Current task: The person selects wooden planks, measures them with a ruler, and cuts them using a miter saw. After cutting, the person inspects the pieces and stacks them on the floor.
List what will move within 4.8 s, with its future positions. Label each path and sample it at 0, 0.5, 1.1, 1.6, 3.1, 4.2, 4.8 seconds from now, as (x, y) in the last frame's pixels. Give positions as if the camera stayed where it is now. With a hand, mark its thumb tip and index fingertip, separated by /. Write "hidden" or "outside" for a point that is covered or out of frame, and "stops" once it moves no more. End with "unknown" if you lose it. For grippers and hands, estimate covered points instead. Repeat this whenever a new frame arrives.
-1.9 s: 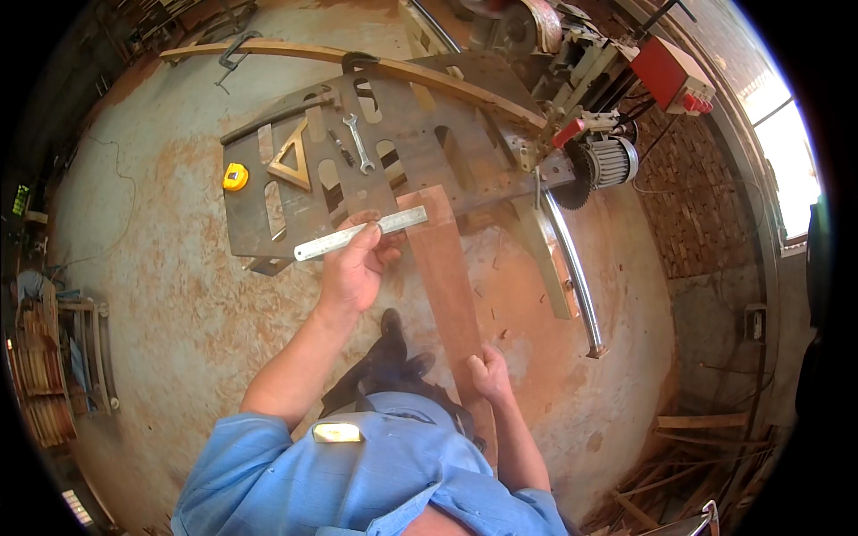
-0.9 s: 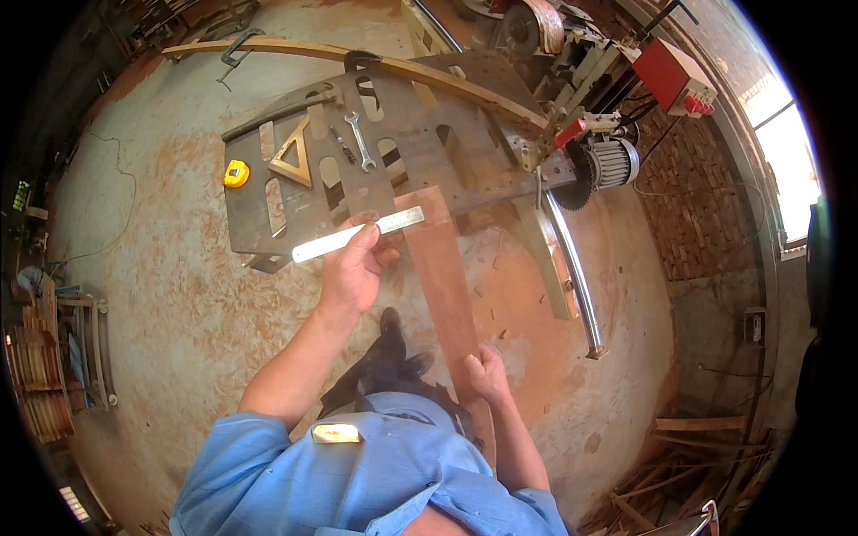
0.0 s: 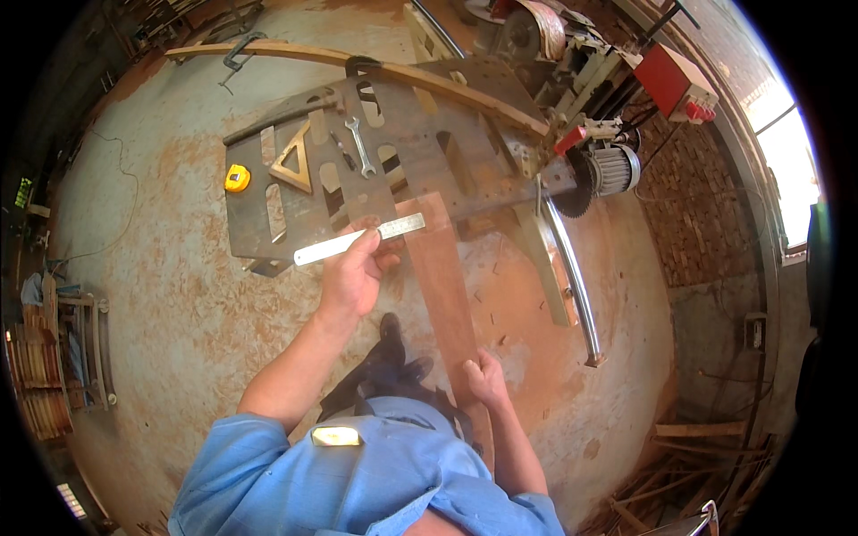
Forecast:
steel ruler: (359, 239) (359, 236) (353, 239) (318, 233) (301, 216) stops
curved reddish wooden plank: (450, 320) (449, 317) (442, 318) (462, 313) (494, 118) (443, 66) (439, 61)
black T-handle socket wrench: (665, 19) (665, 19) (665, 19) (665, 19) (665, 19) (665, 19) (640, 4)
left hand: (373, 233)/(375, 220) (366, 227)/(370, 216) (356, 229)/(360, 217) (313, 223)/(318, 224) (405, 229)/(405, 214) (421, 85)/(398, 94) (429, 74)/(404, 76)
right hand: (465, 362)/(461, 356) (462, 359)/(458, 354) (456, 359)/(452, 352) (467, 355)/(461, 347) (462, 171)/(455, 152) outside outside

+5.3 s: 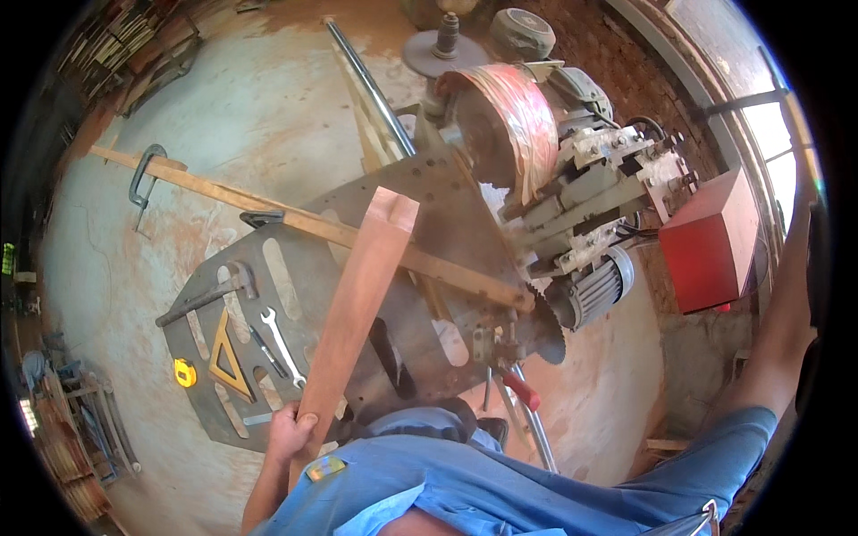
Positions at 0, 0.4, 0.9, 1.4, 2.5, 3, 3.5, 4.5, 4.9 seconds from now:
curved reddish wooden plank: (338, 346) (337, 314) (325, 254) (309, 206) (304, 200) (301, 199) (298, 196) (303, 197) (309, 197)
black T-handle socket wrench: (744, 102) (690, 53) (610, 6) (545, 23) (500, 34) stops
left hand: (314, 414)/(303, 409) (308, 376)/(308, 380) (291, 314)/(283, 313) (277, 264)/(266, 268) (278, 246)/(267, 251) (263, 243)/(256, 250) (257, 228)/(250, 236) (261, 232)/(254, 240) (269, 233)/(261, 240)

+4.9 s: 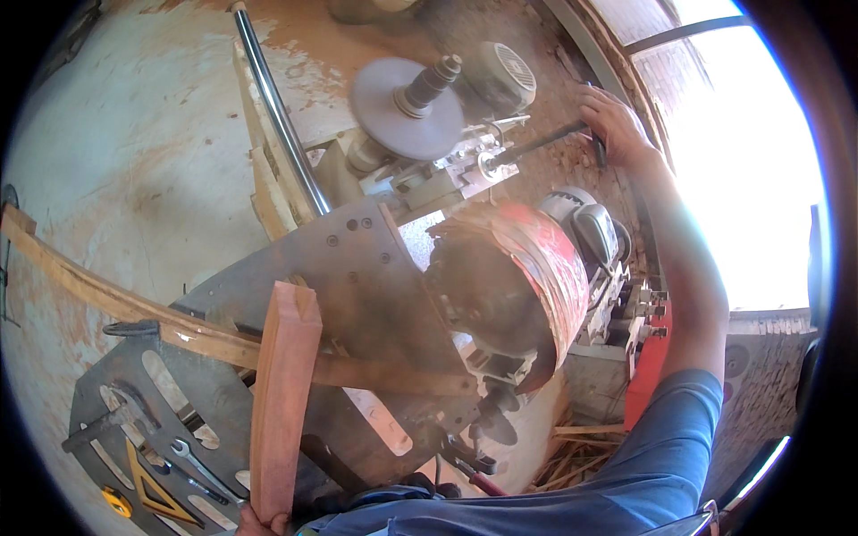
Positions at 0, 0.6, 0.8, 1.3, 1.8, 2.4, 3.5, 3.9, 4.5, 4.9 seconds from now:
curved reddish wooden plank: (282, 415) (282, 418) (281, 419) (284, 420) (285, 433) (292, 450) (326, 524) outside outside outside
black T-handle socket wrench: (543, 141) (545, 145) (544, 145) (550, 148) (565, 155) (585, 170) (627, 241) stops
slotted metal sliding table: (322, 395) (322, 395) (322, 395) (322, 395) (322, 395) (322, 395) (322, 395) (322, 395) (322, 395) (282, 421)
left hand: (283, 510)/(259, 499) (285, 514)/(264, 503) (286, 517)/(266, 507) (287, 519)/(269, 507) (297, 530)/(273, 518) outside/(283, 532) outside outside outside outside
right hand: (582, 135)/(585, 117) (581, 133)/(594, 125) (579, 131)/(591, 123) (586, 131)/(595, 125) (608, 135)/(607, 111) (631, 156)/(620, 134) outside outside outside (386, 528)/(409, 509)

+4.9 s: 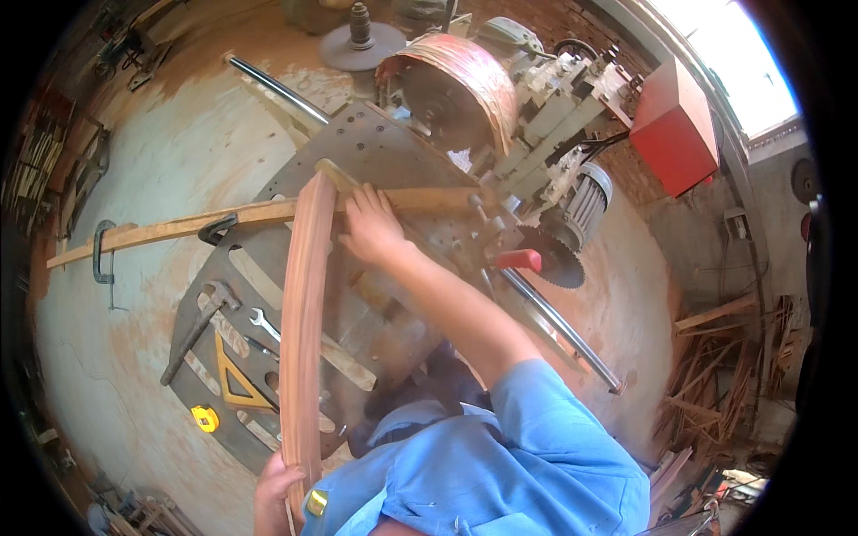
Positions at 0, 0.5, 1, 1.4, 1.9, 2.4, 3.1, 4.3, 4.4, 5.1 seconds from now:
curved reddish wooden plank: (302, 355) (298, 334) (359, 268) (364, 206) (282, 212) (318, 198) (415, 192) (399, 173) (398, 172) (367, 135)
slotted metal sliding table: (346, 288) (357, 300) (362, 306) (362, 306) (362, 306) (362, 306) (450, 260) (431, 239) (429, 238) (398, 205)
left hand: (302, 470)/(304, 440) (285, 452)/(260, 405) (267, 337)/(273, 287) (300, 224)/(301, 202) (274, 216)/(286, 202) (282, 215)/(290, 204) (420, 225)/(423, 177) (412, 206)/(410, 163) (410, 204)/(408, 161) (367, 168)/(369, 129)
right hand: (346, 234)/(353, 198) (383, 242)/(395, 216) (407, 261)/(408, 230) (429, 211)/(440, 200) (404, 212)/(410, 186) (396, 205)/(407, 183) (435, 202)/(449, 188) (446, 186)/(447, 162) (444, 184)/(445, 161) (400, 147)/(405, 125)

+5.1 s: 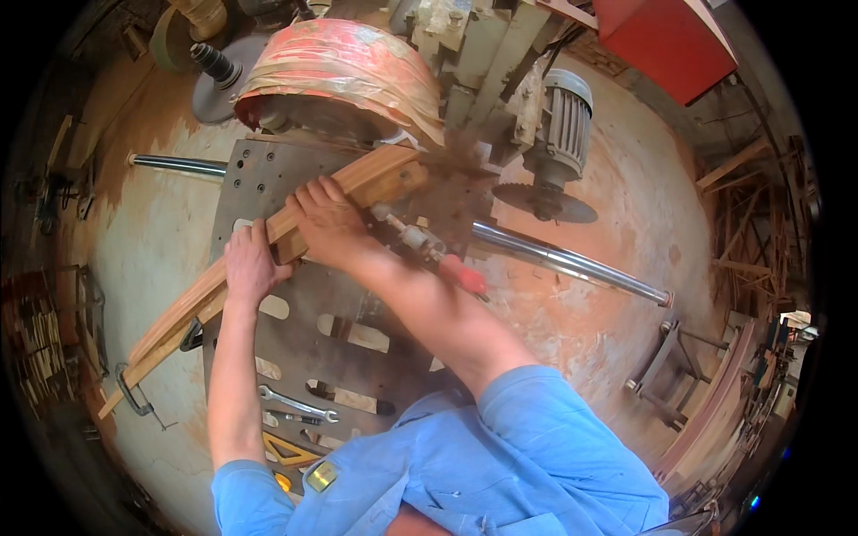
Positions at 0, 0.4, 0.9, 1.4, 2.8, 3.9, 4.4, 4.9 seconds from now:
curved reddish wooden plank: (261, 239) (234, 226) (193, 221) (146, 215) (115, 183) (96, 176) (85, 185) (74, 199)
slotted metal sliding table: (342, 297) (303, 289) (246, 278) (175, 264) (128, 213) (99, 202) (84, 213) (75, 229)
left hand: (288, 267)/(261, 224) (256, 258)/(233, 216) (214, 250)/(193, 209) (167, 240)/(149, 203) (126, 208)/(116, 177) (103, 197)/(95, 171) (80, 208)/(75, 191) (70, 226)/(67, 220)
right hand: (305, 228)/(295, 196) (269, 214)/(262, 190) (220, 208)/(216, 188) (172, 203)/(164, 180) (128, 176)/(125, 156) (104, 169)/(102, 154) (91, 177)/(89, 162) (75, 199)/(75, 171)

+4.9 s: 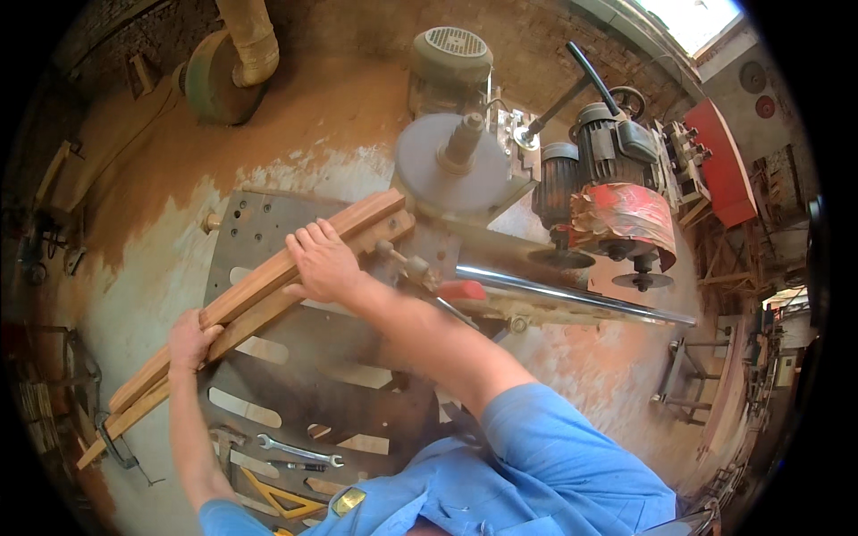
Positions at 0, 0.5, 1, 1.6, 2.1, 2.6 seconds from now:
curved reddish wooden plank: (255, 287) (199, 340) (324, 495) outside outside outside
slotted metal sliding table: (322, 348) (315, 370) (351, 400) (505, 453) (550, 455) (602, 429)
left hand: (217, 330)/(200, 317) (170, 413)/(157, 416) outside/(394, 534) outside/(608, 531) outside/(611, 532) outside
right hand: (293, 290)/(294, 238) (387, 407)/(394, 398) (456, 403)/(443, 395) (595, 420)/(578, 414) (635, 420)/(621, 423) (659, 404)/(650, 407)

